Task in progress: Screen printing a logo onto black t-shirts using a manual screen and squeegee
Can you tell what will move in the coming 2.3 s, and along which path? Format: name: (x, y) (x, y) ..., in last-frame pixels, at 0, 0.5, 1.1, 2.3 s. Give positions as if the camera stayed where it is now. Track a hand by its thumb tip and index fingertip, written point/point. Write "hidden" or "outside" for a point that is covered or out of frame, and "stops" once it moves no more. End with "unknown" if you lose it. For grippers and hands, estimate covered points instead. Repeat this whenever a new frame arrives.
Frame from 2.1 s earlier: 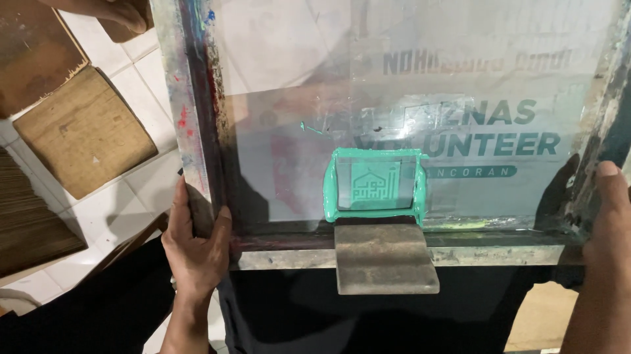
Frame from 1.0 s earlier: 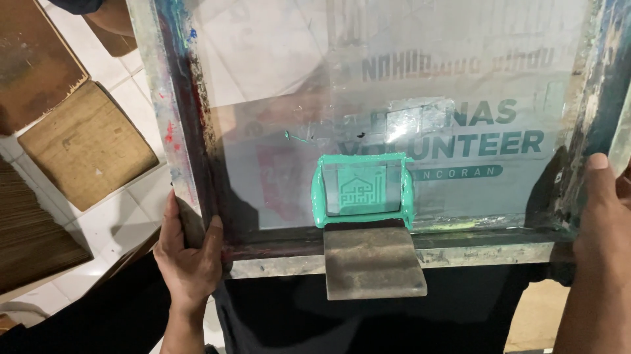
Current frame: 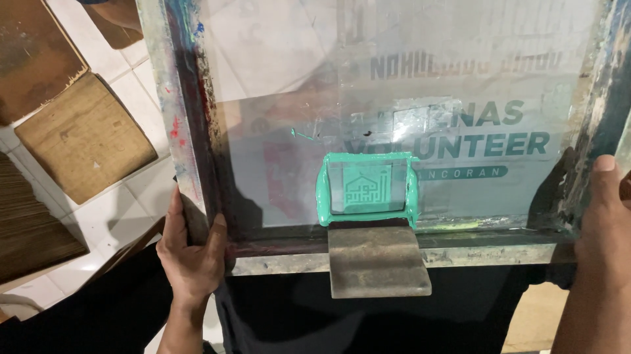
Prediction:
small squeegee: (378, 261) (378, 261) (372, 257) (381, 205)
left hand: (216, 219)/(176, 187) (217, 217)/(176, 187) (219, 211)/(180, 182) (217, 207)/(190, 172)
right hand: (604, 167)/(616, 202) (599, 165)/outside (372, 309)/(373, 258) (409, 218)/(394, 203)

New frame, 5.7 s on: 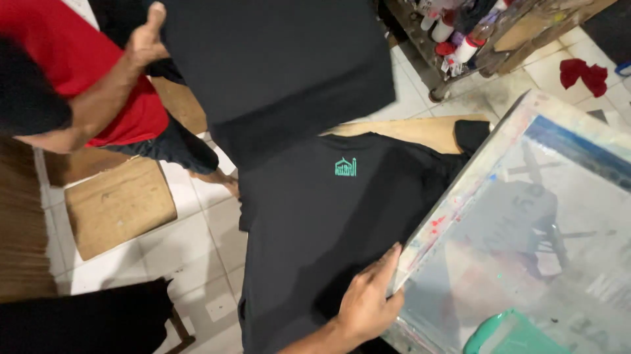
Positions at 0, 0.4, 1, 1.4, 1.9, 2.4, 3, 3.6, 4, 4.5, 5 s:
metal-framed printing screen: (537, 256) (438, 174) (379, 132) (377, 138) stops
small squeegee: hidden (405, 245) (372, 197) stops
left hand: (397, 288)/(396, 245) (315, 221)/(305, 193) (276, 184)/(258, 166) (276, 183)/(259, 165) (275, 183)/(258, 167) stops

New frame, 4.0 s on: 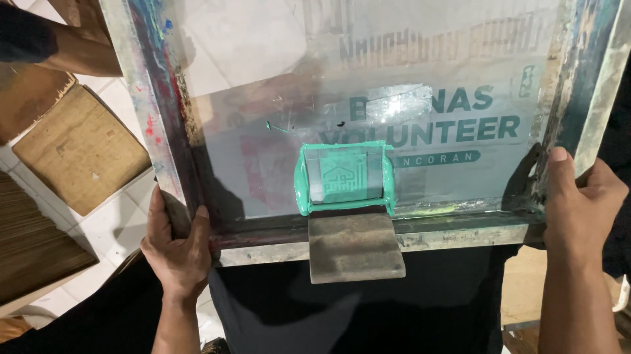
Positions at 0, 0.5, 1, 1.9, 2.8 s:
metal-framed printing screen: (363, 98) (367, 97) (368, 96) (376, 89) (371, 87)
small squeegee: (355, 247) (355, 247) (355, 247) (356, 219) (352, 207)
left hand: (201, 211)/(159, 188) (202, 210)/(163, 187) (204, 208)/(165, 185) (204, 202)/(168, 174) (202, 206)/(169, 172)
right hand: (558, 152)/(555, 167) (562, 152)/(559, 172) (563, 154)/(572, 156) (375, 234)/(365, 211) (376, 215)/(362, 194)

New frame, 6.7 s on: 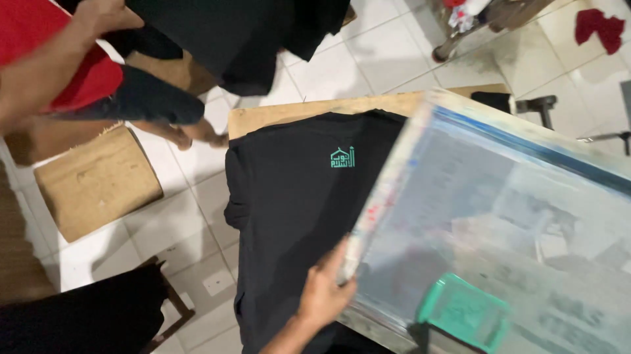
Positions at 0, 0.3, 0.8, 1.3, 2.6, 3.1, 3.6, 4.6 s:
metal-framed printing screen: (513, 241) (414, 153) (384, 119) (381, 124) (380, 130) (380, 129) (379, 127) (379, 124)
small squeegee: (454, 344) (392, 243) (378, 203) stops
left hand: (353, 277)/(346, 238) (284, 210)/(266, 190) (265, 186)/(240, 165) (263, 183)/(239, 160) stops
right hand: (588, 316)/(584, 325) (515, 203)/(521, 224) (498, 157)/(497, 169) (500, 160)/(502, 172) (509, 169)/(527, 191) (509, 169)/(518, 187) (506, 164)/(512, 178) (502, 155)/(505, 163)

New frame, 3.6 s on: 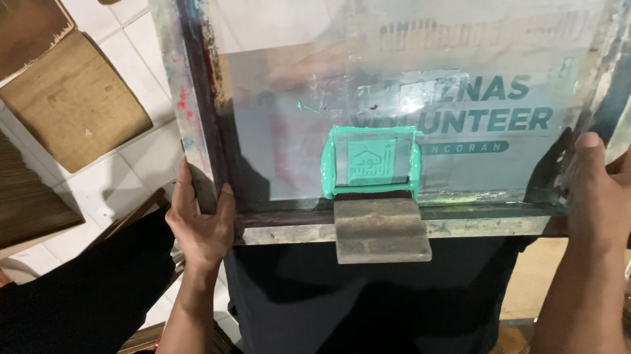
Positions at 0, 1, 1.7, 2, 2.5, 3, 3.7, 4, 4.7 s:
metal-framed printing screen: (396, 88) (396, 87) (397, 86) (396, 87) (402, 78) (409, 72) (409, 67) (410, 69) (406, 63)
small squeegee: (381, 229) (381, 229) (381, 229) (381, 229) (380, 225) (386, 206) (383, 179) (382, 185) (376, 213)
left hand: (224, 189)/(185, 157) (224, 188)/(185, 154) (223, 187)/(185, 156) (222, 186)/(185, 155) (225, 183)/(184, 151) (225, 182)/(189, 146) (228, 181)/(191, 145) stops
right hand: (590, 142)/(591, 160) (591, 135)/(589, 141) (588, 135)/(592, 142) (587, 137)/(594, 159) (371, 277)/(381, 225) (410, 222)/(405, 198) (408, 191)/(396, 173) (398, 191)/(387, 180) (571, 127)/(573, 137)

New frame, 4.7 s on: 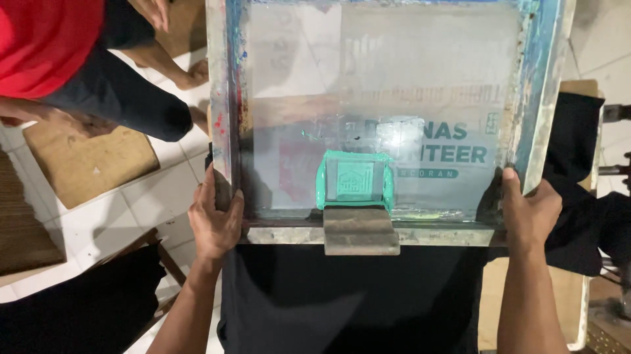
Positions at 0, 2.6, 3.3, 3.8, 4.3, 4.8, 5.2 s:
metal-framed printing screen: (383, 113) (517, 327) (381, 118) (382, 123) (380, 126) (380, 129) (380, 133)
small squeegee: (360, 231) outside (359, 243) (361, 241) stops
left hand: (235, 193)/(209, 161) (334, 322)/(330, 286) (236, 204)/(210, 176) stops

